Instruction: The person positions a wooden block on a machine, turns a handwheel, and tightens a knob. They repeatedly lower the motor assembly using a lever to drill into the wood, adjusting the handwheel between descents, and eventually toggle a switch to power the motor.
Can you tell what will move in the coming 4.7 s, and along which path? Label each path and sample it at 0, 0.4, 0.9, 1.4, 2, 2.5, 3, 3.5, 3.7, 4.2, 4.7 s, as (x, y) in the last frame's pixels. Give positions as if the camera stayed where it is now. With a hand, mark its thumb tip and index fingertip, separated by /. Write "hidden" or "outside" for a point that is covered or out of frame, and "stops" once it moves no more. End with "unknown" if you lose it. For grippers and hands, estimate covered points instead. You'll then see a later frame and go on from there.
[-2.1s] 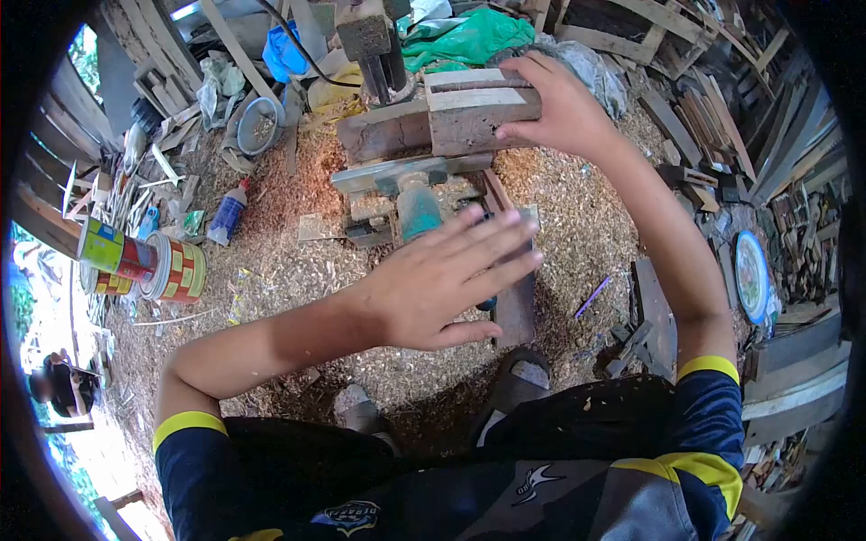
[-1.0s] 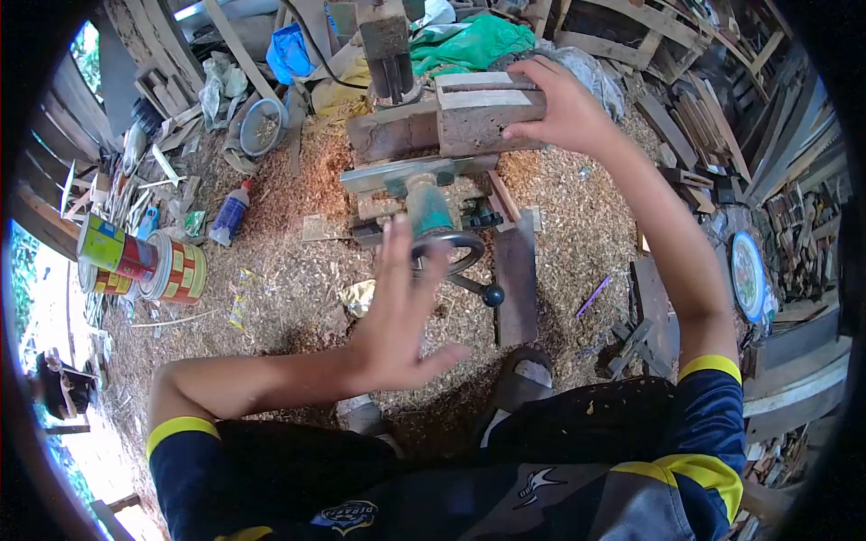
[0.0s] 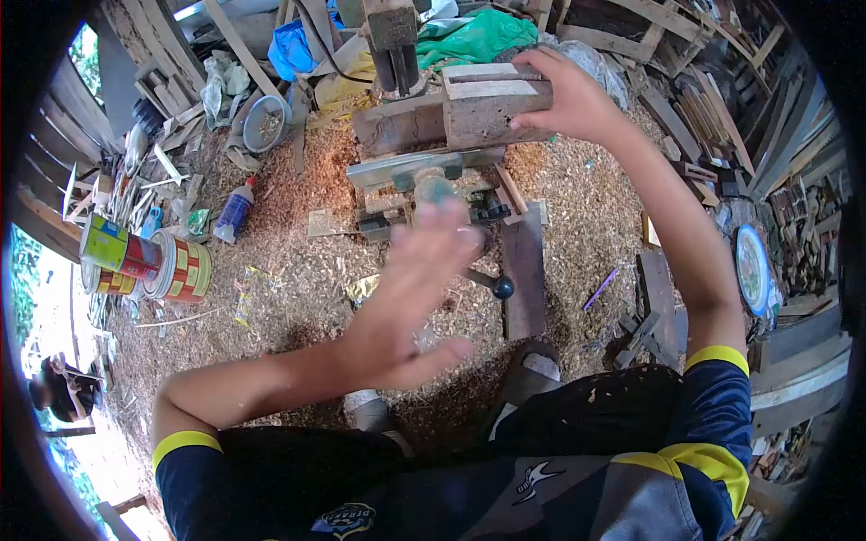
left hand: (469, 334)/(466, 224) (498, 349)/(502, 239) (427, 271)/(424, 210) (447, 246)/(469, 218) (488, 249)/(494, 239) (366, 183)/(373, 151) (379, 181)/(389, 159) stops
right hand: (520, 121)/(517, 62) (519, 122)/(518, 62) (517, 119)/(514, 60) (513, 114)/(506, 55) (513, 113)/(508, 57) (519, 124)/(520, 66) (515, 127)/(520, 66) (516, 132)/(515, 69) (517, 123)/(507, 62) (512, 129)/(495, 64) (506, 129)/(487, 58)

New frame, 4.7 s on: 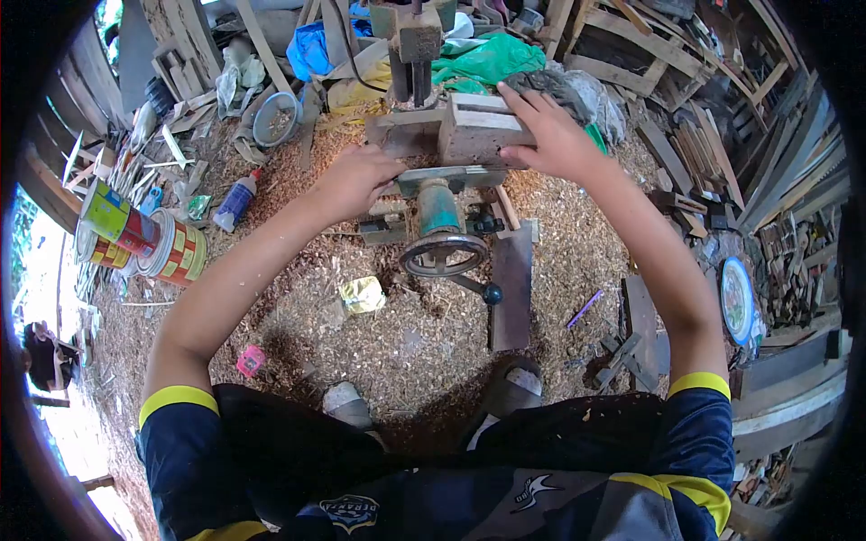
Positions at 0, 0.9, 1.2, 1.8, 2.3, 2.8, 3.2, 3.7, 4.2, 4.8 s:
slotted wooden block: (489, 130) (477, 137) (474, 138) (471, 139) (456, 145) (454, 141) (456, 139) (456, 137) (465, 141) (465, 141)
lever with black ball knob: (486, 291) (486, 291) (486, 291) (486, 291) (486, 291) (486, 291) (486, 291) (486, 291) (486, 291) (463, 294)
left hand: (387, 187)/(402, 169) (358, 187)/(363, 173) (358, 188)/(361, 176) (362, 186)/(362, 175) (363, 184)/(362, 176) (376, 169)/(365, 134) (404, 152)/(392, 111) (403, 151)/(393, 111) (385, 184)/(383, 160) (277, 201)/(282, 209)
right hand: (508, 148)/(498, 81) (534, 78)/(527, 61) (542, 90)/(534, 74) (548, 103)/(531, 96) (515, 112)/(491, 115) (504, 145)/(506, 94) (495, 136)/(504, 78) (477, 165)/(468, 104) (515, 234)/(519, 219) (433, 340)/(432, 329)

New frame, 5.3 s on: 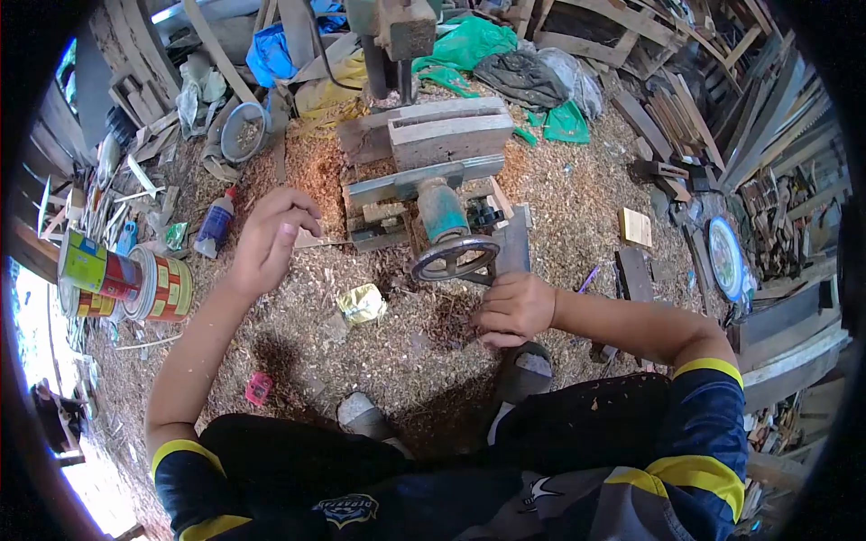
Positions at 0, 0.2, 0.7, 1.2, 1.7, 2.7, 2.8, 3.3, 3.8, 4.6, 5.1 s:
left hand: (297, 222)/(310, 231) (347, 220)/(349, 225) (373, 215)/(369, 224) (266, 213)/(276, 229) (204, 210)/(224, 228) (115, 211)/(164, 200) (119, 211)/(170, 200) (118, 211)/(183, 191) (133, 186)/(193, 193) (158, 178)/(211, 207) (255, 155)/(273, 191)
right hand: (485, 335)/(486, 321) (506, 326)/(488, 305) (503, 294)/(496, 272) (486, 292)/(496, 282) (431, 322)/(446, 299) (327, 350)/(302, 311) (327, 350)/(303, 313) (365, 329)/(358, 314) (378, 332)/(376, 328) (332, 338)/(355, 340) (390, 359)/(388, 348)

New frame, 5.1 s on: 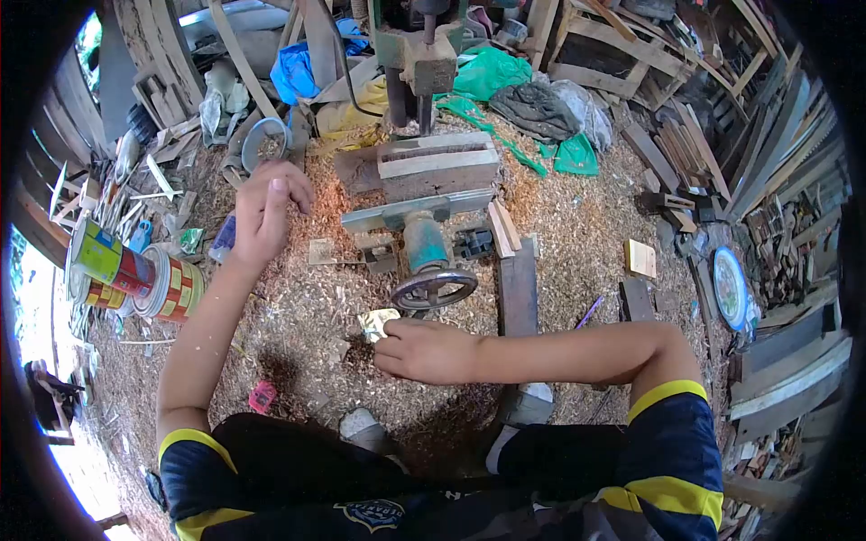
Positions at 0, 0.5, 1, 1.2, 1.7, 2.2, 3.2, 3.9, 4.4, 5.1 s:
slotted wooden block: (437, 168) (437, 168) (437, 168) (437, 168) (482, 159) (484, 157) (487, 158) (492, 157) (494, 157) (452, 166)
left hand: (284, 174)/(298, 209) (337, 213)/(333, 230) (426, 198)/(411, 160) (423, 193)/(410, 162) (419, 209)/(416, 199) (417, 208)/(416, 198) (385, 167)/(381, 142) (386, 165)/(383, 140) (410, 212)/(414, 198) (447, 254)/(442, 213)
right hand: (396, 376)/(396, 365) (530, 332)/(504, 318) (549, 223)/(552, 200) (532, 185)/(531, 159) (517, 176)/(517, 131) (520, 175)/(520, 129) (519, 177)/(521, 130) (523, 179)/(524, 130) (525, 177)/(523, 129) (512, 320)/(536, 296)

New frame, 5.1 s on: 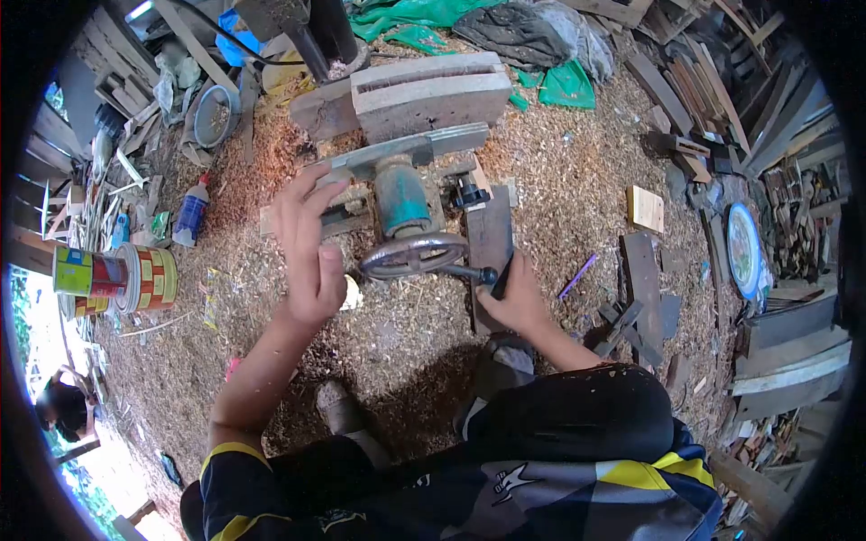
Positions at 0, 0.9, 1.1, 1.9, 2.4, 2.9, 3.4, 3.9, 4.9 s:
lever with black ball knob: (482, 275) (468, 273) (466, 273) (415, 308) hidden hidden hidden hidden hidden
dark wooden plank: (491, 257) (543, 246) stops
left hand: (337, 241)/(340, 180) (358, 261)/(380, 187) (362, 258)/(383, 193) (283, 305)/(286, 271) (151, 312)/(183, 290) (162, 311)/(192, 293) (129, 318)/(173, 292) (145, 306)/(187, 293) (189, 264)/(219, 269)
right hand: (484, 284)/(514, 254) (462, 274)/(480, 250) (457, 276)/(474, 258) (411, 319)/(413, 295) (322, 332)/(309, 314) (348, 322)/(346, 310) (335, 314)/(325, 301) (330, 321)/(341, 312) (407, 332)/(388, 319)

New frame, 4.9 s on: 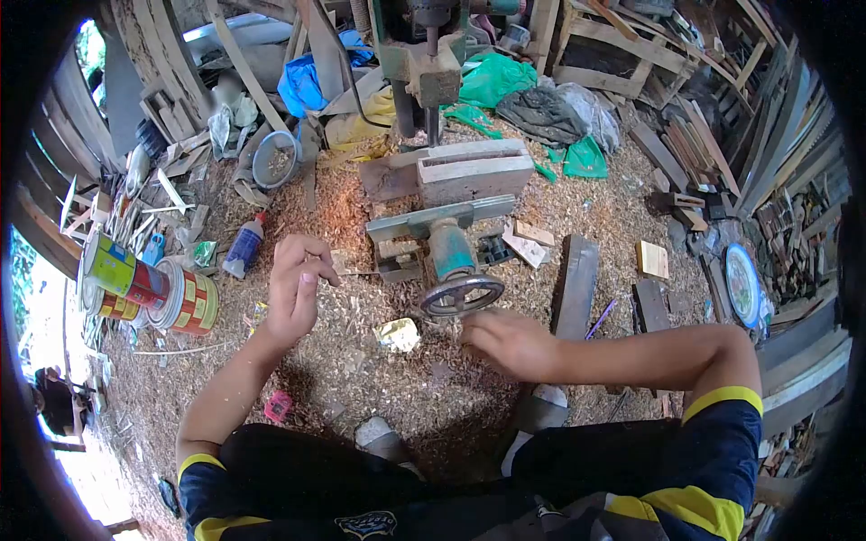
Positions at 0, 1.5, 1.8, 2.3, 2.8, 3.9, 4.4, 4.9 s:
slotted wooden block: (475, 172) (479, 175) (483, 172) (489, 171) (500, 165) (500, 165) (484, 169) (474, 172)
left hand: (317, 269)/(331, 283) (454, 220)/(465, 211) (427, 217)/(405, 192) (418, 208)/(396, 183) (389, 188)/(388, 179) unknown
right hand: (483, 352)/(470, 339) (570, 129)/(539, 123) (559, 126)/(527, 124) (562, 126)/(534, 121) (580, 122)/(552, 116) (560, 147)/(557, 167) (538, 163)/(534, 177) (535, 165)/(511, 169)

